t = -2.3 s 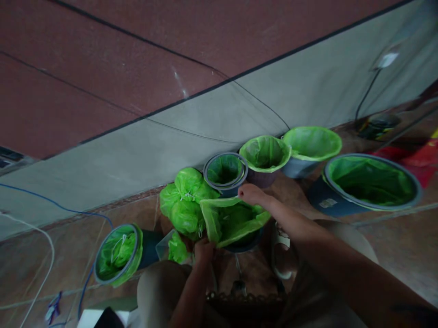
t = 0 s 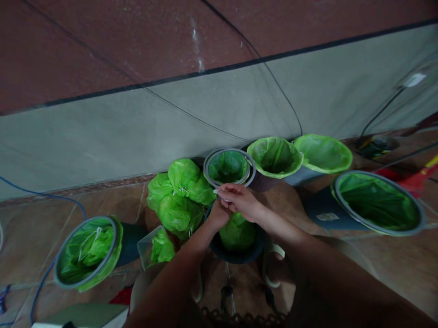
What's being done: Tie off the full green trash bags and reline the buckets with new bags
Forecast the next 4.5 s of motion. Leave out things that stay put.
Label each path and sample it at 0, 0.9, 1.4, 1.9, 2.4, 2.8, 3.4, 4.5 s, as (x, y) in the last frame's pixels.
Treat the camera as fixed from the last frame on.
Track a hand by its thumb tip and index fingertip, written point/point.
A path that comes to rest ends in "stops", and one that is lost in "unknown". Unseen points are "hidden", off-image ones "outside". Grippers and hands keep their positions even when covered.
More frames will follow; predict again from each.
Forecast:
left hand: (234, 205)/(235, 207) (238, 203)/(241, 214) (229, 207)/(233, 207) (230, 211)/(233, 201) (227, 203)/(226, 203) (229, 205)/(229, 207) (228, 204)/(229, 206) (226, 196)/(223, 205)
right hand: (218, 190)/(221, 195) (227, 186)/(226, 194) (239, 206)/(236, 208) (232, 206)/(226, 205) (234, 203)/(227, 205) (237, 191)/(234, 191) (225, 192)/(229, 203) (235, 195)/(234, 197)

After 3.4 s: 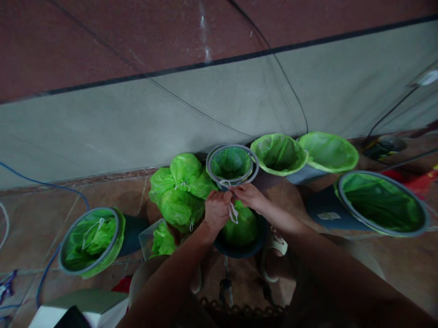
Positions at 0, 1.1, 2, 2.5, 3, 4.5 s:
left hand: (231, 199)/(231, 201) (229, 191)/(226, 199) (235, 200)/(235, 199) (237, 201)/(236, 202) (233, 197)/(232, 197) (229, 196)/(230, 182)
right hand: (228, 187)/(232, 198) (238, 190)/(237, 193) (229, 194)/(227, 196) (237, 193)/(228, 191) (234, 194)/(232, 200) (232, 199)/(231, 203)

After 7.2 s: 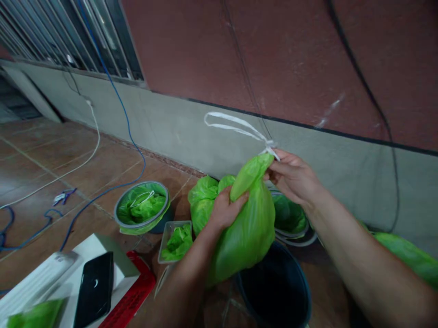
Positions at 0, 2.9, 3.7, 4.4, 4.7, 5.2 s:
full green trash bag with white drawstring: (245, 223) (209, 199) stops
new empty green trash bag: hidden hidden (309, 254) (283, 234) (273, 228) (280, 228)
left hand: (246, 194)/(243, 190) (246, 205)/(243, 201) (305, 265)/(303, 245) (279, 219)/(281, 224) (261, 204)/(263, 207) (242, 201)/(238, 197)
right hand: (263, 164)/(263, 165) (244, 210)/(244, 208) (332, 229)/(330, 223) (320, 239)/(313, 235) (309, 247)/(303, 239) (346, 234)/(341, 230)

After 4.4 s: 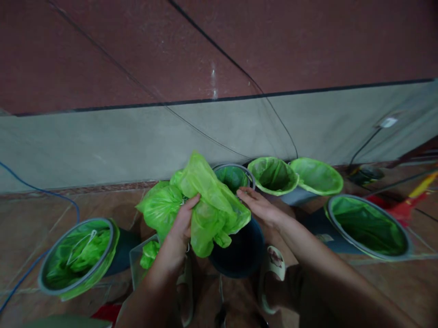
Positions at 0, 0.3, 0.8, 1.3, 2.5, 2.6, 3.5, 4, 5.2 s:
new empty green trash bag: (211, 205) (204, 205) (214, 200) (226, 204) (220, 195) (220, 195) (219, 206) (217, 201) (222, 198)
left hand: (202, 195)/(209, 197) (186, 190)/(194, 191) (176, 194)/(172, 193) (228, 213)/(225, 199) (184, 190)/(185, 190) (188, 190)/(190, 194) (207, 209)/(212, 200) (181, 203)/(184, 191) (197, 203)/(203, 193)
right hand: (238, 193)/(237, 192) (231, 204)/(228, 200) (257, 179)/(254, 177) (249, 185)/(248, 177) (256, 179)/(259, 173) (252, 182)/(255, 173) (237, 195)/(230, 192) (245, 189)/(241, 181) (244, 180)/(238, 175)

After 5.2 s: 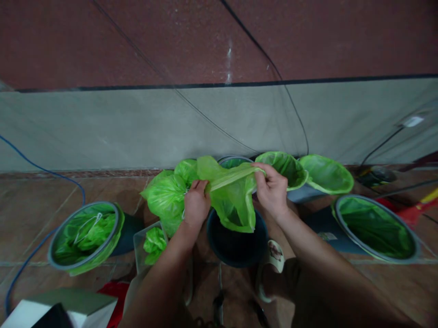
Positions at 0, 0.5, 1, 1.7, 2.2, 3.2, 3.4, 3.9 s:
new empty green trash bag: (231, 190) (229, 188) (231, 189) (244, 177) (231, 178) (228, 177) (234, 173) (242, 176)
left hand: (204, 193)/(210, 183) (194, 185)/(197, 179) (192, 186)/(192, 181) (189, 187)/(189, 184) (169, 177)/(168, 174) (183, 187)/(183, 183) (184, 185)/(184, 184) (191, 183)/(188, 181)
right hand: (256, 172)/(250, 167) (270, 166)/(264, 164) (280, 162)/(276, 160) (311, 161)/(309, 156) (296, 163)/(295, 160) (282, 171)/(285, 170) (295, 164)/(300, 167) (304, 164)/(311, 168)

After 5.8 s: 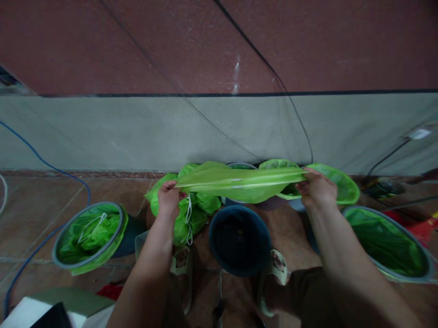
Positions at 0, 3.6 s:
new empty green trash bag: (241, 181) (274, 304)
left hand: (181, 187)/(176, 184) (167, 263)/(164, 225)

